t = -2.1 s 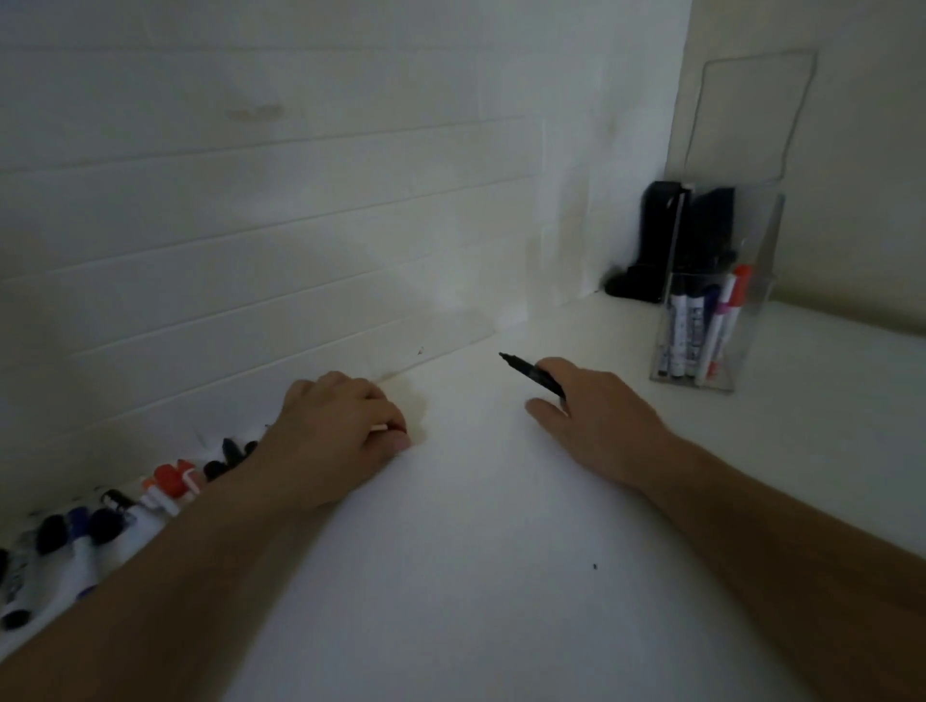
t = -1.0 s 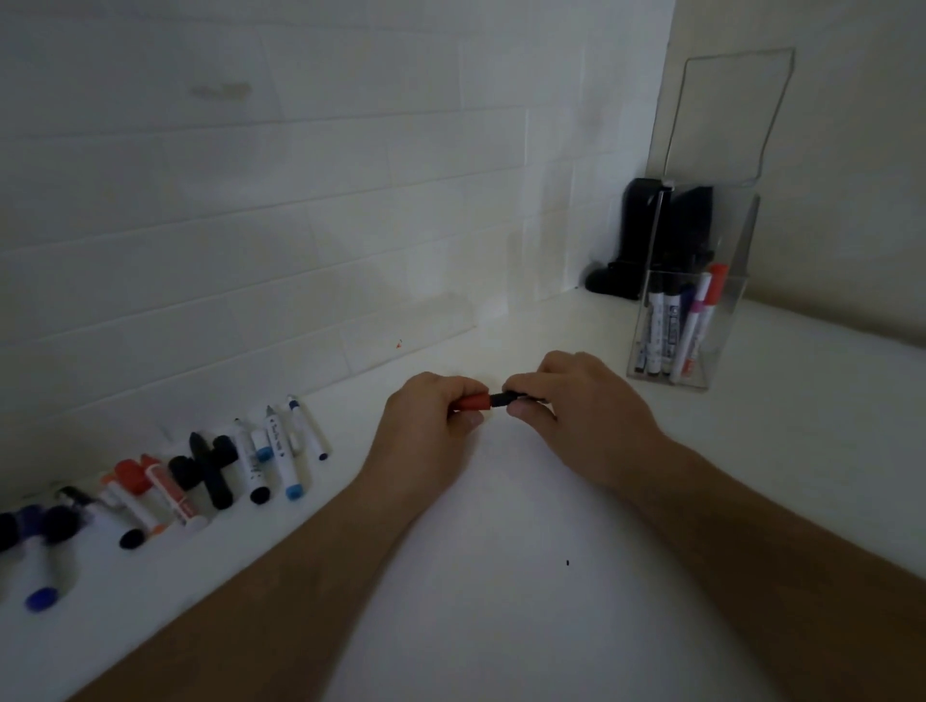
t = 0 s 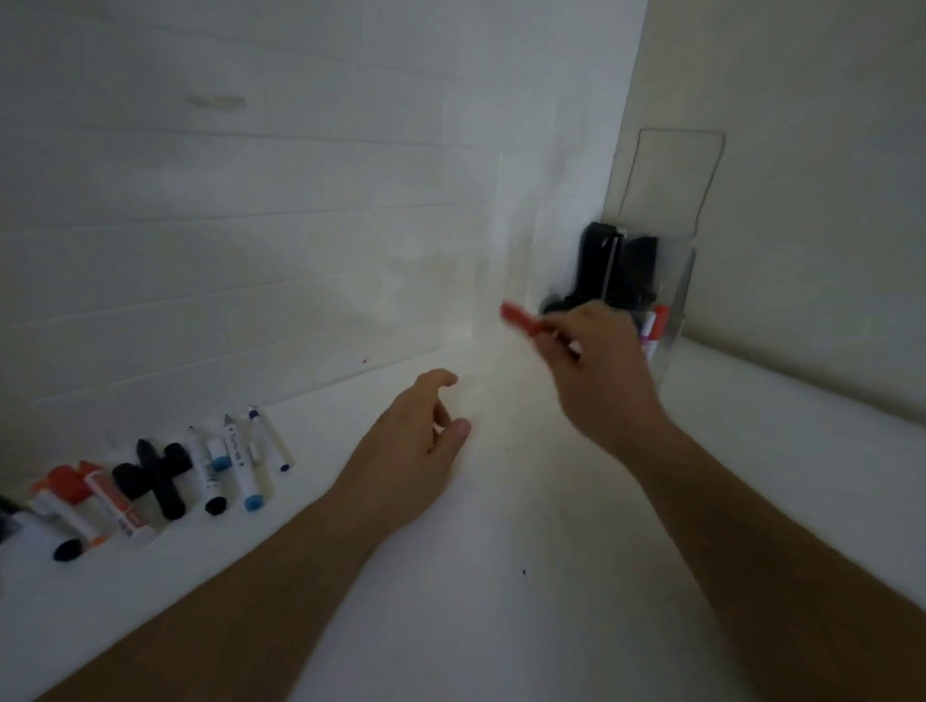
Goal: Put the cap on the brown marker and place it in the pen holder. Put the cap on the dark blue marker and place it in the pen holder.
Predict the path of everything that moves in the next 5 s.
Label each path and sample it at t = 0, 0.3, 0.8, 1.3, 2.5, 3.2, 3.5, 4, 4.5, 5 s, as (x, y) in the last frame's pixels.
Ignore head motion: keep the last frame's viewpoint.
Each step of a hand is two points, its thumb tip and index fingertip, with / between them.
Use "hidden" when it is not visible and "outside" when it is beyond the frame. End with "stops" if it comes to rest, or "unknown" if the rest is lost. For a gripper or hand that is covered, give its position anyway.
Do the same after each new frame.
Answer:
brown marker with black barrel: (553, 334) (691, 261) (659, 329) (667, 326) hidden hidden hidden hidden hidden hidden
reddish-brown marker cap: (518, 317) (712, 220) (669, 285) (691, 275) hidden hidden hidden hidden hidden hidden
thin white marker with dark blue band: (269, 437) (269, 437) (269, 437) (269, 437) (252, 427) (299, 423) (406, 415) (507, 394) (495, 405) (490, 417)
slim white marker cap: hidden hidden hidden hidden hidden hidden hidden (453, 410) (432, 410) (454, 417)
left hand: (465, 417)/(462, 380) (491, 462)/(496, 453) (487, 462)/(491, 464) (486, 462)/(490, 463) (227, 414)/(237, 416) (308, 438)/(271, 452) (316, 434)/(302, 438) (447, 412)/(459, 411) (430, 414)/(443, 406) (448, 414)/(457, 414)
right hand: (537, 332)/(531, 327) (701, 244)/(700, 236) (673, 292)/(666, 288) (694, 272)/(697, 268) (260, 447)/(250, 449) (309, 444)/(319, 448) (415, 433)/(421, 429) (501, 387)/(487, 391) (479, 405)/(478, 400) (476, 414)/(471, 412)

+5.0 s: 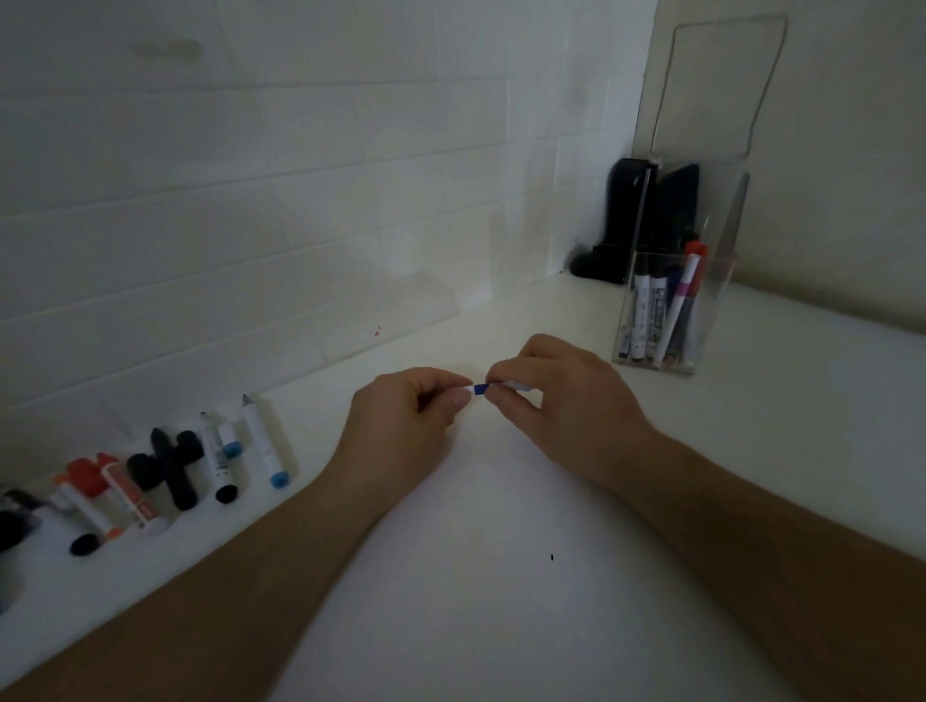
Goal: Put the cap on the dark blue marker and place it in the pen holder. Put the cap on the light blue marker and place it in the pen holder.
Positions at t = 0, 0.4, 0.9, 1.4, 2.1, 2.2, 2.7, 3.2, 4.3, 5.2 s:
thin white marker with dark blue band: (509, 386) (511, 395) (639, 204) (704, 310) (698, 315) stops
slim white marker cap: (467, 389) (470, 396) (633, 127) (671, 198) (708, 268) stops
white marker with light blue end: (263, 440) (263, 440) (263, 440) (263, 440) (263, 440) (263, 440) (340, 404) (494, 369) (496, 394) (468, 387)
white cap with light blue top: (229, 440) (229, 440) (229, 440) (229, 440) (229, 440) (229, 440) (254, 419) (280, 398) (445, 395) (448, 383)
left hand: (461, 387)/(471, 386) (461, 395)/(476, 395) (495, 414)/(494, 386) (506, 444)/(524, 424) (315, 399)/(328, 400) (221, 374)/(236, 376) (247, 438)/(249, 420) (284, 405)/(303, 379) (446, 400)/(465, 384) (435, 362)/(433, 395)
right hand: (492, 384)/(487, 383) (488, 387)/(476, 391) (638, 172)/(626, 86) (722, 229)/(717, 233) (379, 426)/(364, 425) (279, 456)/(261, 435) (336, 424)/(349, 410) (523, 387)/(502, 376) (492, 391)/(482, 383) (459, 379)/(453, 372)

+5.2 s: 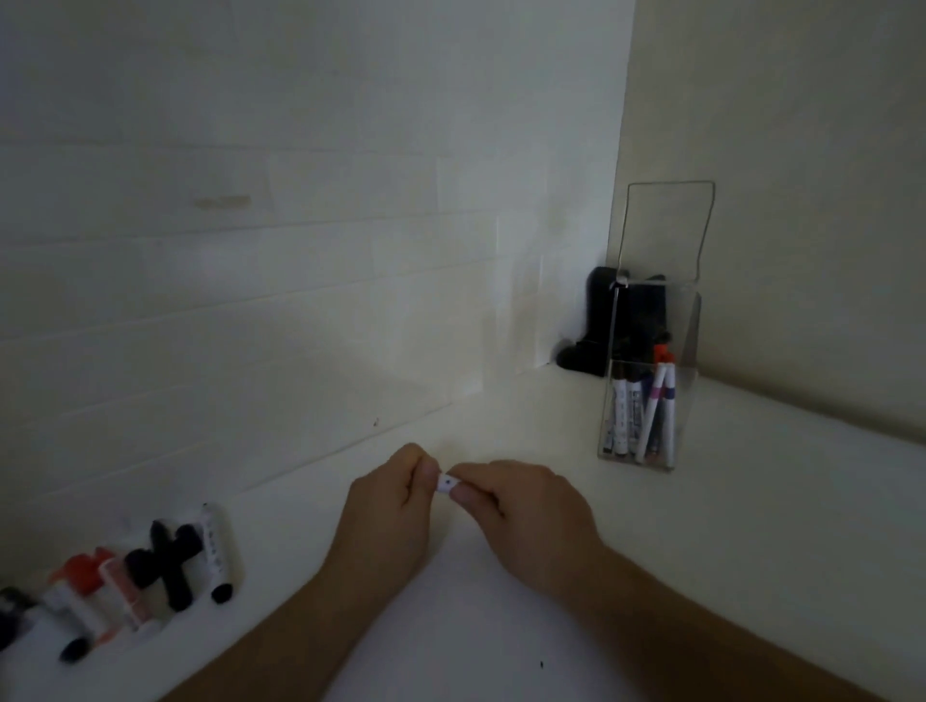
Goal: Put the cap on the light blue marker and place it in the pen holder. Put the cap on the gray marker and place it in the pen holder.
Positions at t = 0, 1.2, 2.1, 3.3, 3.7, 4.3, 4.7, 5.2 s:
white marker with light blue end: (460, 486) (625, 332) (621, 385) stops
white cap with light blue top: (441, 482) (633, 286) (623, 357) stops
gray marker with printed white barrel: (214, 553) (214, 553) (214, 553) (479, 448) (487, 448) (474, 480) (479, 479) (471, 486)
small black marker cap: (188, 540) (188, 540) hidden (321, 475) (391, 477) (401, 494) (400, 485) (428, 488)
left hand: (429, 460)/(427, 494) (484, 533)/(490, 511) (186, 500)/(234, 492) (324, 488)/(325, 442) (400, 497)/(389, 482) (410, 506)/(402, 489) (413, 498)/(393, 494) (420, 484)/(428, 492)
right hand: (451, 480)/(446, 470) (628, 308)/(631, 278) (279, 554)/(275, 489) (481, 477)/(502, 481) (497, 459)/(489, 449) (461, 482)/(469, 481) (465, 480)/(470, 481) (455, 491)/(459, 486)

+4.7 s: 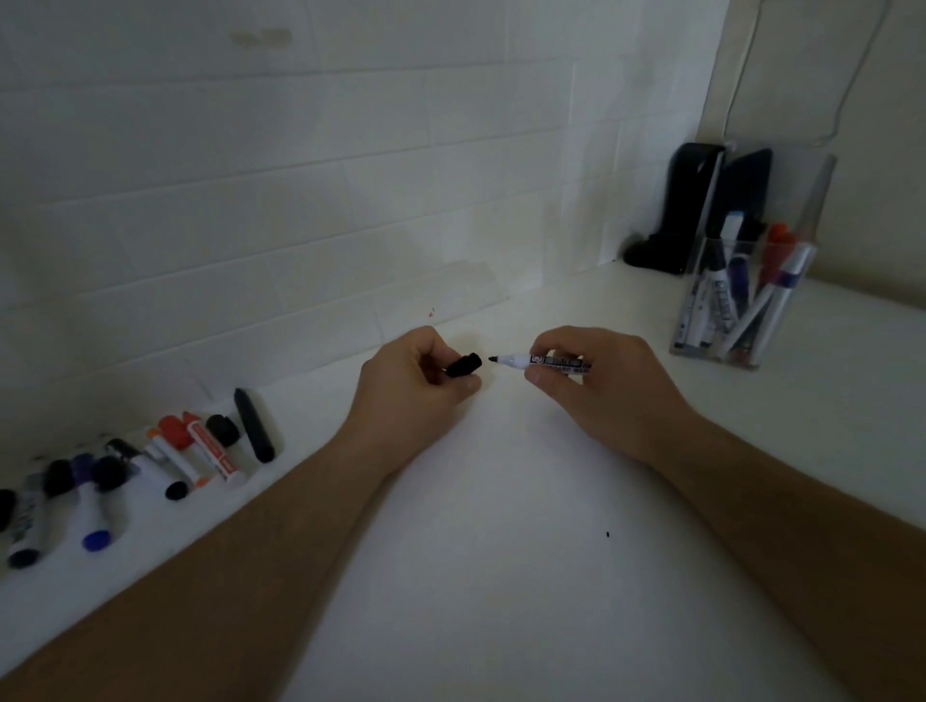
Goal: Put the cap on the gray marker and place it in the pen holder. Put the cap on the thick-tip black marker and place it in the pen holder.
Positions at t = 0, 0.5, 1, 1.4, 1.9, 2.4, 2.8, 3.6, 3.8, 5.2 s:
white cap with light blue top: (731, 226) (731, 226) (731, 226) (731, 226) (731, 226) (546, 231) (542, 239) stops
gray marker with printed white barrel: (546, 362) (537, 369) (540, 375) (712, 229) (746, 297) (554, 321) (548, 312) stops
small black marker cap: (463, 365) (492, 369) (496, 372) (613, 317) (758, 248) (559, 270) (548, 265) stops
all-black thick-tip marker: (253, 426) (253, 426) (253, 426) (253, 426) (253, 426) (253, 426) (253, 426) (268, 407) (347, 409) (425, 372)
wide black marker cap: (223, 430) (223, 430) (223, 430) (223, 430) (223, 430) (223, 430) (223, 426) (222, 419) (236, 416) (353, 388)
clear plastic pen holder with lid: (742, 259) (742, 259) (742, 259) (742, 259) (742, 259) (553, 279) stops
left hand: (476, 379)/(455, 375) (484, 365)/(491, 373) (482, 351)/(481, 385) (517, 373)/(527, 356) (533, 389)/(542, 377) (513, 401)/(525, 388) (295, 356)/(305, 356) (223, 434)/(226, 417) (236, 424)/(255, 412) (360, 396)/(369, 402)
right hand: (531, 362)/(536, 364) (521, 372)/(524, 370) (516, 366)/(513, 366) (698, 192)/(689, 168) (726, 255)/(732, 256) (551, 281)/(545, 238) (374, 381)/(361, 344) (262, 440)/(273, 446) (339, 414)/(372, 405) (421, 374)/(415, 363)

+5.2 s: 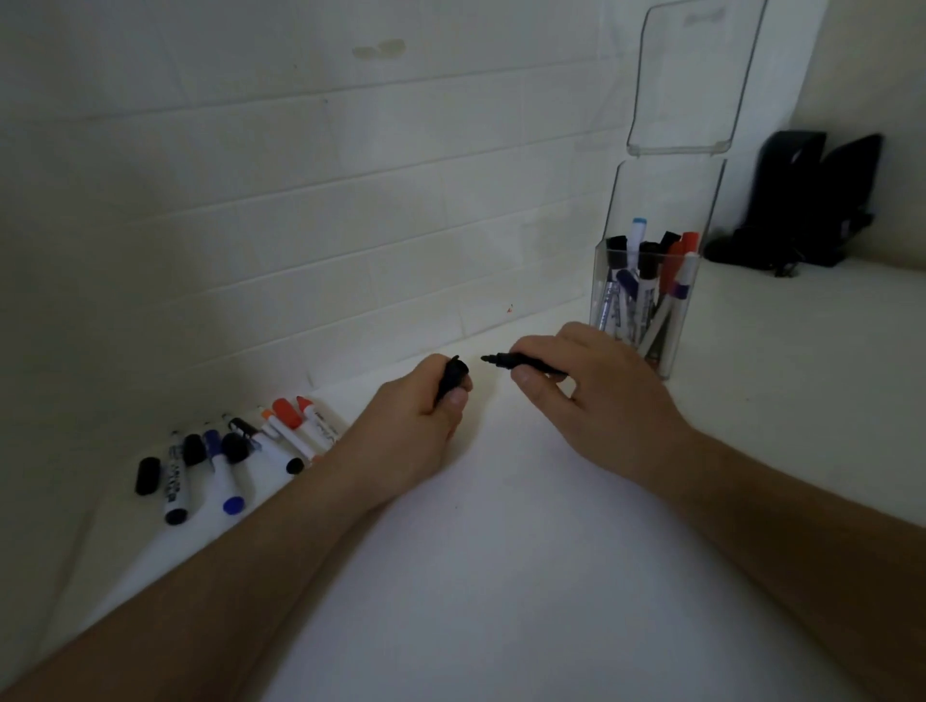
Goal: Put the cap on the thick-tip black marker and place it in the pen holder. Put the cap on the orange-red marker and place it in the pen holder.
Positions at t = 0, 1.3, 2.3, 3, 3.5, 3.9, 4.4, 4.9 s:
all-black thick-tip marker: (527, 363) (520, 397) (654, 258) (662, 306) (667, 338) stops
wide black marker cap: (451, 378) (487, 394) (648, 208) (653, 253) stops
orange-red marker with white barrel: (318, 421) (318, 421) (318, 421) (318, 421) (306, 417) (430, 390) (506, 367) (493, 358)
orange-red marker cap: (287, 412) (287, 412) (287, 412) (287, 412) (287, 412) (313, 398) (423, 378) (420, 382)
left hand: (461, 385)/(469, 392) (477, 378)/(472, 397) (524, 442)/(533, 442) (448, 409)/(443, 414) (258, 391)/(288, 398) (319, 410)/(334, 393) (434, 384)/(434, 392) (412, 394)/(433, 371)
right hand: (523, 365)/(513, 355) (505, 397)/(524, 410) (656, 219)/(650, 184) (531, 357)/(510, 290) (322, 429)/(322, 432) (437, 404)/(448, 410) (513, 390)/(513, 384) (485, 361)/(487, 354)

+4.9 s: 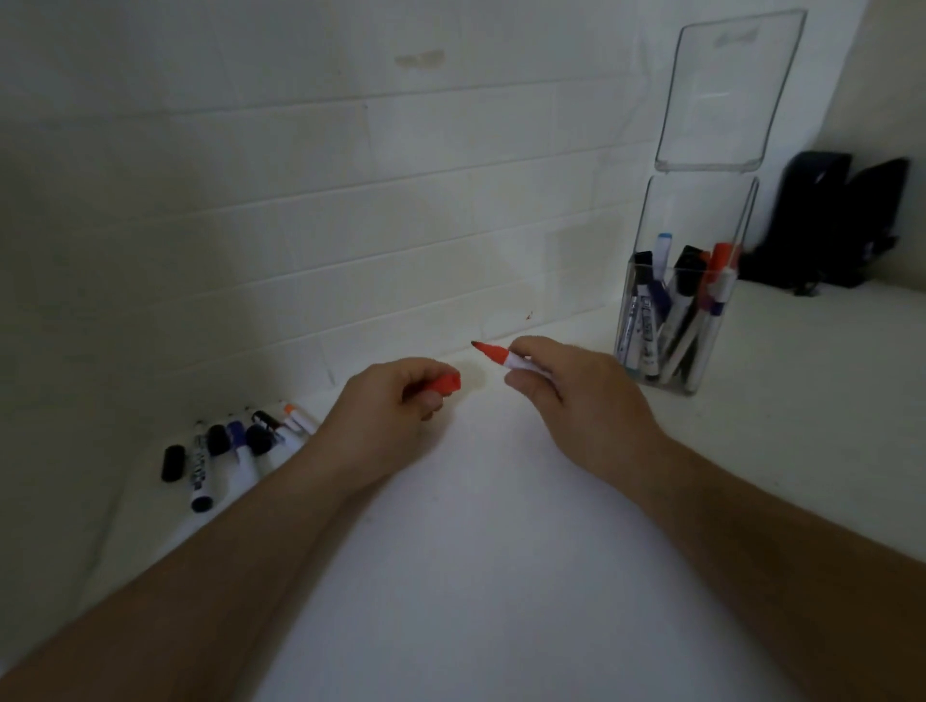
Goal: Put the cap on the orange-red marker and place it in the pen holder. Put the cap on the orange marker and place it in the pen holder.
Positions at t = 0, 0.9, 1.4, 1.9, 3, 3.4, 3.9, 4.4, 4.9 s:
orange-red marker with white barrel: (521, 363) (492, 395) (537, 337) (667, 255) hidden hidden hidden hidden hidden
orange-red marker cap: (443, 384) (465, 393) (502, 324) (676, 193) (670, 269) stops
thin white marker with orange band: (308, 435) (308, 435) (308, 435) (308, 435) (308, 435) (307, 415) (480, 396) (493, 386) (496, 392)
left hand: (434, 395)/(456, 374) (454, 369)/(453, 398) (478, 375)/(474, 347) (515, 423)/(526, 385) (285, 346)/(316, 339) (290, 394)/(291, 398) (330, 421)/(345, 406) (405, 406)/(409, 392) (424, 410)/(430, 398)
right hand: (510, 366)/(511, 359) (485, 389)/(497, 401) (516, 332)/(503, 321) (670, 223)/(674, 163) (313, 439)/(308, 428) (318, 418)/(339, 434) (486, 406)/(513, 415) (530, 407)/(489, 374) (479, 395)/(490, 394)

